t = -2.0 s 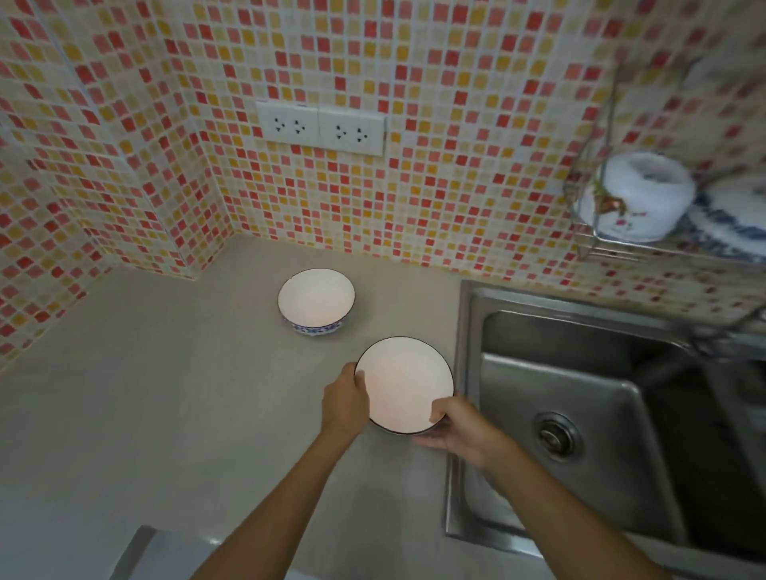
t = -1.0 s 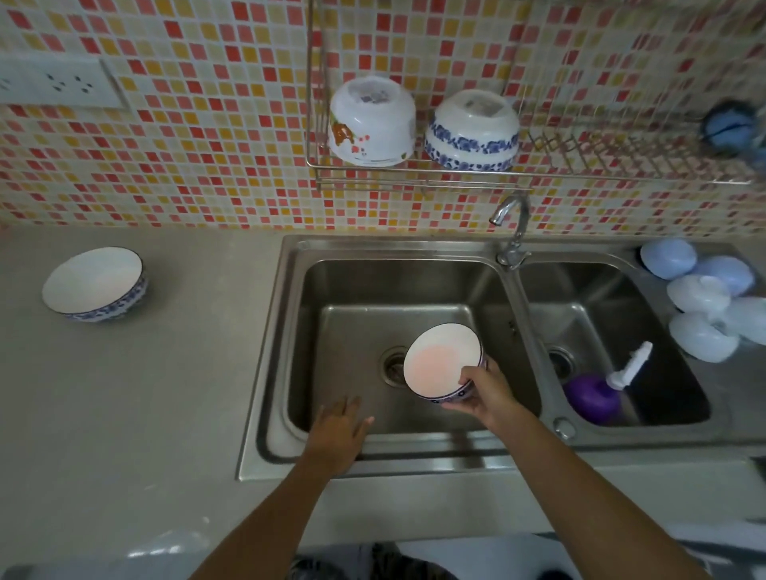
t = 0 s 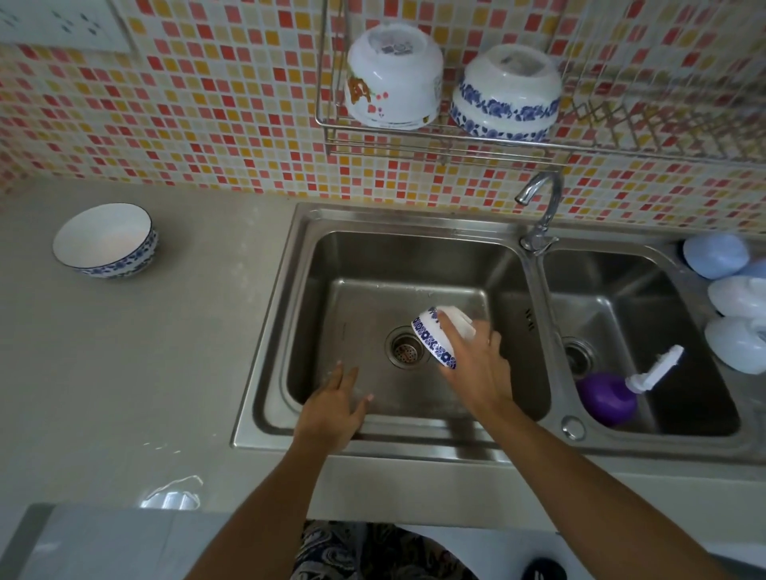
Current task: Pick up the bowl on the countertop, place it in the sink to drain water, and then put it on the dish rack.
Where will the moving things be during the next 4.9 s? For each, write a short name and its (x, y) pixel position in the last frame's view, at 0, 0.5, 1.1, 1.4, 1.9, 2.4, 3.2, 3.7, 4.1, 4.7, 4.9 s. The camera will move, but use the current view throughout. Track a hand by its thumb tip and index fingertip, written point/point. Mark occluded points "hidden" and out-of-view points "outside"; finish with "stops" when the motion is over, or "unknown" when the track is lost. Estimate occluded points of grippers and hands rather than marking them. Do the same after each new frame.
white bowl with dark blue patterned band: (444, 335) (460, 335) (486, 210) (492, 103) (484, 11) (411, 48) (389, 83) (403, 82) stops
left hand: (372, 395)/(357, 364) (371, 381)/(358, 340) (367, 150)/(350, 97) (368, 129)/(349, 84) (367, 122)/(348, 72) (366, 124)/(346, 73) (366, 122)/(344, 74) (419, 85)/(371, 19) (415, 85)/(377, 15) (216, 73)/(154, 8) (65, 174)/(4, 143)
right hand: (440, 364)/(445, 311) (454, 344)/(486, 300) (513, 243)/(504, 212) (529, 103)/(550, 67) (472, 9)/outside (429, 88)/(400, 2) (413, 120)/(377, 55) (493, 92)/(556, 40) (495, 103)/(544, 63) (293, 124)/(298, 67) (175, 185)/(171, 143)

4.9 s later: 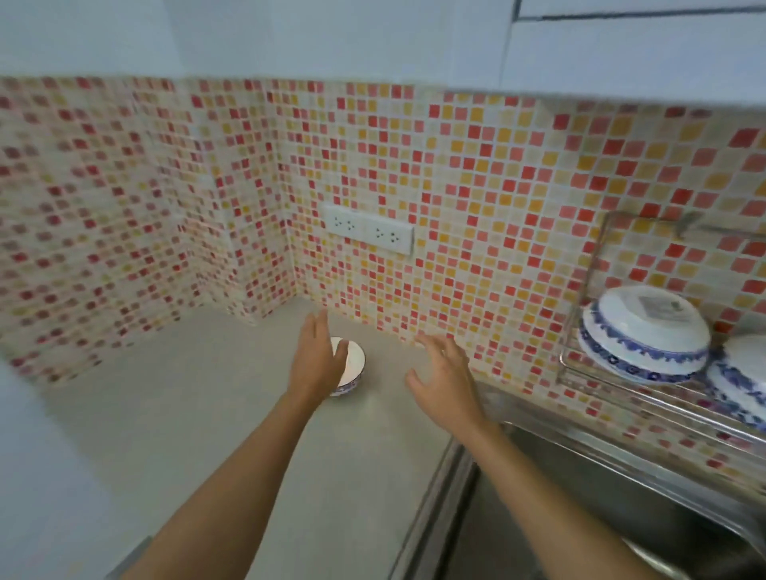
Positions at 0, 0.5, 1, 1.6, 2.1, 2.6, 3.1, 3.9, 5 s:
white bowl with blue floral pattern: (348, 366) (317, 358) (329, 374) (467, 485) outside outside outside outside outside
left hand: (342, 337)/(320, 309) (293, 364)/(279, 353) (299, 382)/(302, 366) (438, 471)/(440, 448) outside outside outside (553, 537)/(551, 484) (696, 435)/(671, 361)
right hand: (409, 369)/(416, 337) (331, 370)/(349, 373) (339, 396)/(355, 390) (485, 538)/(491, 491) outside outside outside outside outside

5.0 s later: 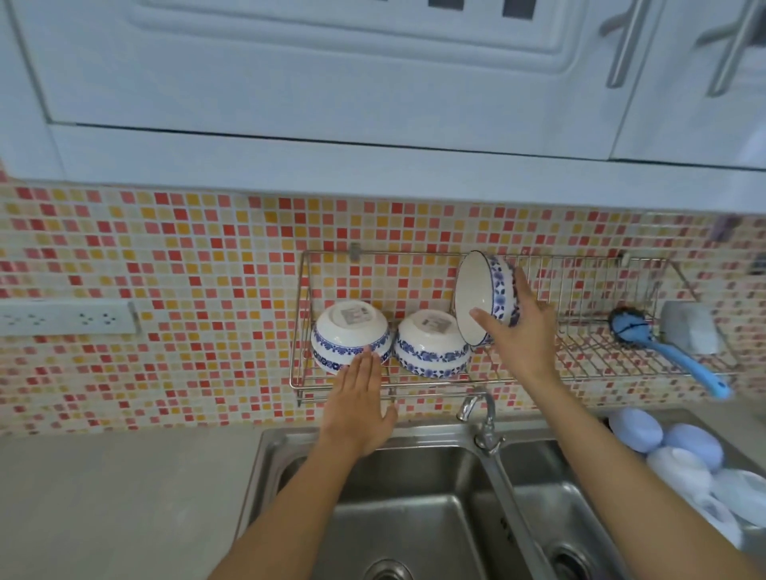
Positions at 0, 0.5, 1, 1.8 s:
white bowl with blue floral pattern: (486, 298) (442, 313) (429, 323) (429, 326)
left hand: (400, 396)/(375, 349) (398, 394)/(377, 347) (400, 391)/(374, 346) (381, 348)/(348, 313)
right hand: (472, 308)/(517, 267) (443, 354)/(437, 303) (433, 357)/(418, 314) (422, 344)/(460, 309)

